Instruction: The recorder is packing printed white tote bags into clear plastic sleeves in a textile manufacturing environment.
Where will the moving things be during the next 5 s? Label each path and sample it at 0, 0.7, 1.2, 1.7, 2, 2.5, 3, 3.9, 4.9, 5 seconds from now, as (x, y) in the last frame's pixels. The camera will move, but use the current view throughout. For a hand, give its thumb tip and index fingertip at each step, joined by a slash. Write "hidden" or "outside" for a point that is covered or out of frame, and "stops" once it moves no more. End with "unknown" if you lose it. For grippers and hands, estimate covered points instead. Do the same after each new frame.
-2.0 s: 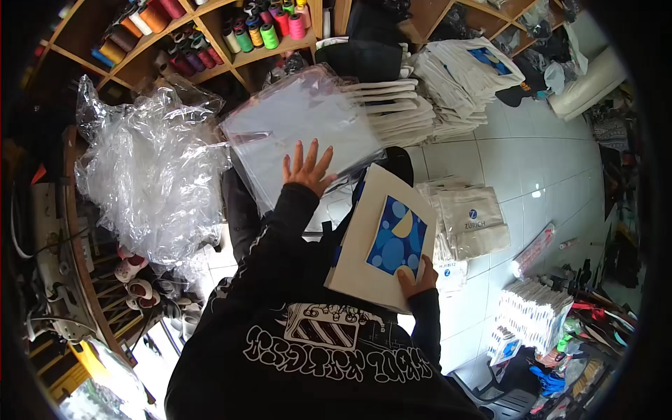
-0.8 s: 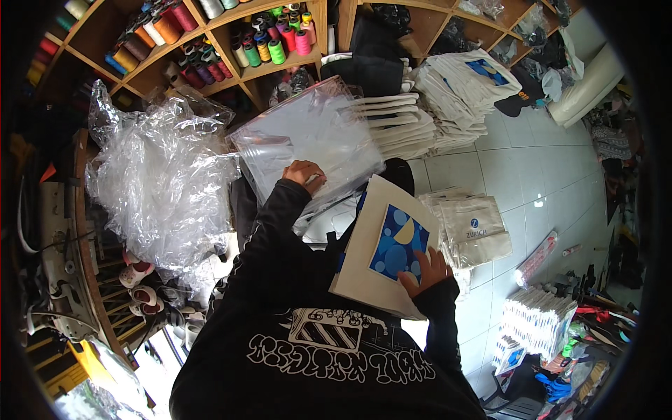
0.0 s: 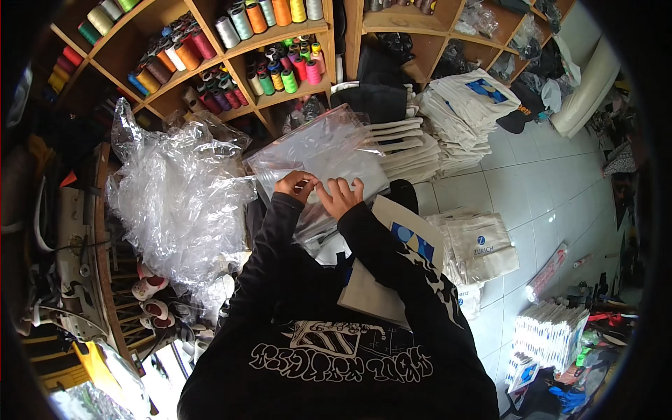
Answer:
clear plastic sleeve: (317, 168) (314, 167) (317, 168) (315, 169) (319, 171) (314, 172) (309, 175) (308, 178) stops
left hand: (313, 182)/(311, 178) (301, 169)/(299, 167) (321, 190)/(321, 186) (333, 217)/(337, 210) (330, 227)/(333, 220) (324, 240)/(326, 234) (329, 254)/(332, 249) (334, 267)/(334, 264) (340, 281)/(343, 274) (335, 269)/(339, 261)
right hand: (327, 192)/(322, 184) (311, 219)/(309, 202) (331, 200)/(330, 149) (295, 196)/(284, 172) (290, 190)/(297, 159) (292, 182)/(303, 157) (287, 178)/(293, 159) (279, 186)/(272, 157) stops

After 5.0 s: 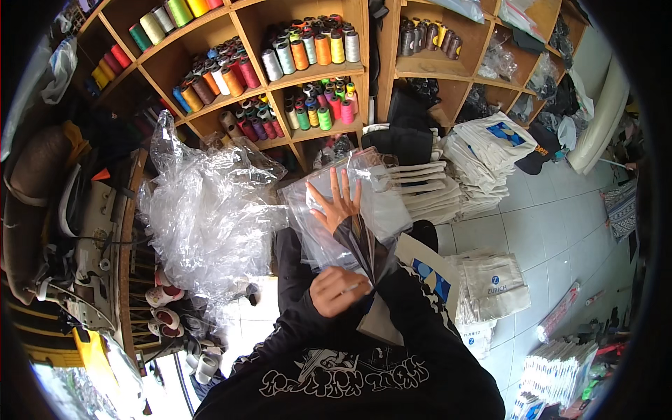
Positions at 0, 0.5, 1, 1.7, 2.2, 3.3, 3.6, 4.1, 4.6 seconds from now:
white tote bag with blue print: (422, 276) (422, 276) (422, 276) (422, 276) (422, 276) (419, 287) (418, 300) (506, 287) (422, 319)
clear plastic sleeve: (340, 212) (342, 212) (337, 211) (347, 207) (347, 209) (352, 208) stops
left hand: (360, 294)/(366, 286) (337, 262)/(330, 248) (324, 272)/(329, 269) (317, 250)/(318, 250) (321, 261)/(320, 263) (326, 256)/(326, 250) (351, 260)/(345, 255) (320, 217)/(319, 214) (329, 233)/(328, 231)
right hand: (313, 215)/(308, 185) (307, 219)/(325, 180) (313, 184)/(351, 167) (343, 275)/(343, 245) (342, 233)/(347, 201) (426, 287)/(440, 272) (443, 313)/(442, 317) (522, 318)/(525, 317) (435, 334)/(440, 319)

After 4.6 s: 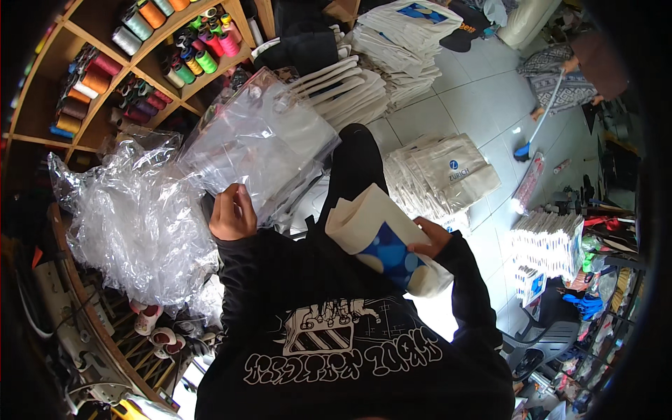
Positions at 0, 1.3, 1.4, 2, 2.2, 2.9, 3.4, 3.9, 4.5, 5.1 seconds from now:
white tote bag with blue print: (386, 246) (337, 206) (335, 202) (310, 198) (308, 186) (267, 191) (257, 210) (280, 213) (305, 205) (344, 208)
clear plastic sleeve: (258, 147) (248, 150) (248, 149) (241, 151) (239, 149) (238, 159) (231, 172) (240, 157) (259, 139) (328, 142)
left hand: (240, 187)/(239, 186) (249, 195)/(243, 194) (249, 195)/(242, 193) (246, 187)/(231, 183) (248, 188)/(233, 183) (209, 210)/(211, 205) (225, 206)/(219, 193) (224, 207)/(227, 189) (247, 211)/(242, 188) (303, 221)/(291, 198)
right hand: (409, 251)/(409, 231) (373, 217)/(352, 194) (371, 208)/(350, 185) (340, 198)/(320, 175) (334, 190)/(319, 167) (293, 192)/(288, 166) (282, 203)/(288, 187) (331, 149)/(314, 165) (334, 163)/(320, 148) (403, 187)/(388, 181)

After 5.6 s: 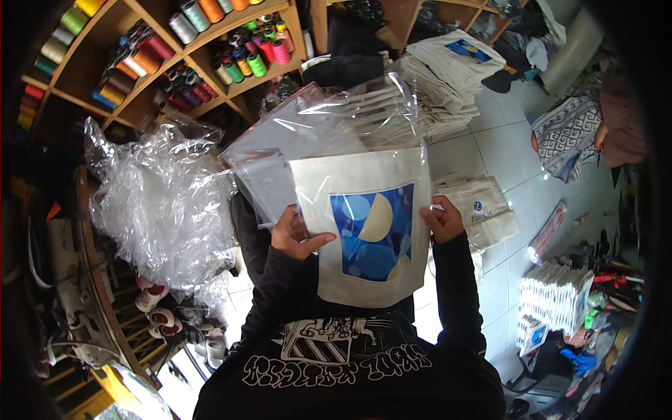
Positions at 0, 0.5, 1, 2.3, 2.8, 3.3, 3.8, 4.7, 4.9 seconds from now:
white tote bag with blue print: (365, 229) (363, 226) (374, 231) (373, 236) (375, 235) (373, 238) (379, 233) (323, 139) (319, 137)
clear plastic sleeve: (357, 168) (361, 170) (366, 181) (371, 223) (373, 223) (372, 226) (375, 223) (322, 168) (319, 166)
left hand: (329, 237)/(315, 212) (304, 220)/(304, 210) (319, 235)/(311, 225) (314, 276)/(311, 262) (319, 281)/(316, 274) (311, 290)/(312, 285) (296, 255)/(292, 250) (225, 140)/(236, 143) (223, 136)/(233, 136)
right hand: (424, 211)/(424, 201) (431, 210)/(421, 206) (426, 228)/(422, 224) (418, 281)/(418, 267) (418, 281)/(419, 267) (421, 289)/(421, 277) (462, 262)/(451, 249) (409, 150)/(409, 137) (396, 145)/(396, 131)

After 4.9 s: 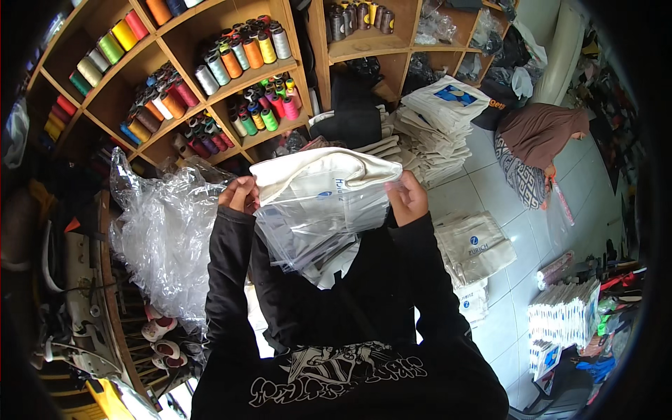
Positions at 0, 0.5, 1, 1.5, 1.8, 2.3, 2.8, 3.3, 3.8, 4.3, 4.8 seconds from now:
white tote bag with blue print: (326, 184) (329, 187) (316, 194) (297, 220) (296, 211) (300, 217) (312, 226) (362, 179) (318, 141) (297, 179) (290, 191)
clear plastic sleeve: (326, 208) (329, 204) (317, 212) (299, 227) (297, 219) (300, 219) (313, 228) (365, 182) (317, 136) (301, 190) (291, 198)
left hand: (246, 181)/(254, 181) (262, 185)/(261, 177) (238, 192)/(235, 189) (184, 208)/(188, 198) (191, 221)/(193, 210) (172, 224)/(176, 207) (197, 185)/(200, 182) (318, 254)/(300, 190) (249, 102)/(245, 95) (261, 219)/(265, 214) (259, 248)/(266, 238)
right hand: (389, 187)/(389, 176) (404, 176)/(404, 173) (415, 189)/(420, 186) (464, 238)/(451, 196) (472, 233)/(451, 192) (445, 204)/(447, 207) (408, 160)/(413, 160) (450, 101)/(451, 101) (398, 49)/(395, 53) (372, 185)/(372, 182) (295, 229)/(293, 206)

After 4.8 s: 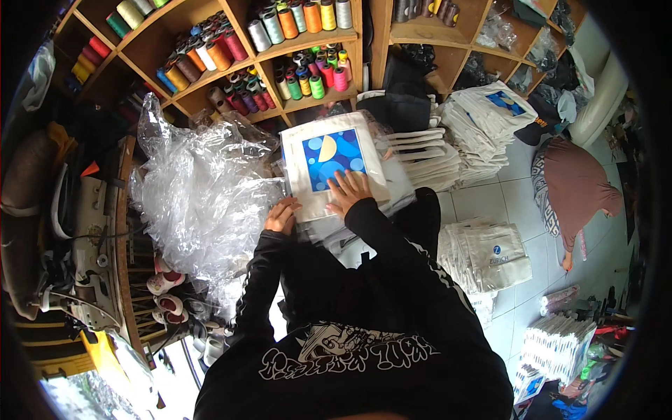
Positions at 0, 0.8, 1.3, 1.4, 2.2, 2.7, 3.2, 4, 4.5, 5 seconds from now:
left hand: (290, 216)/(299, 208) (346, 232)/(344, 212) (343, 233)/(344, 213) (343, 233)/(344, 213) (363, 236)/(366, 225) (390, 218)/(390, 209) stops
right hand: (331, 203)/(333, 179) (387, 213)/(390, 211) (389, 215)/(390, 214) (389, 215)/(390, 214) (391, 219)/(392, 216) (394, 218)/(391, 214) stops

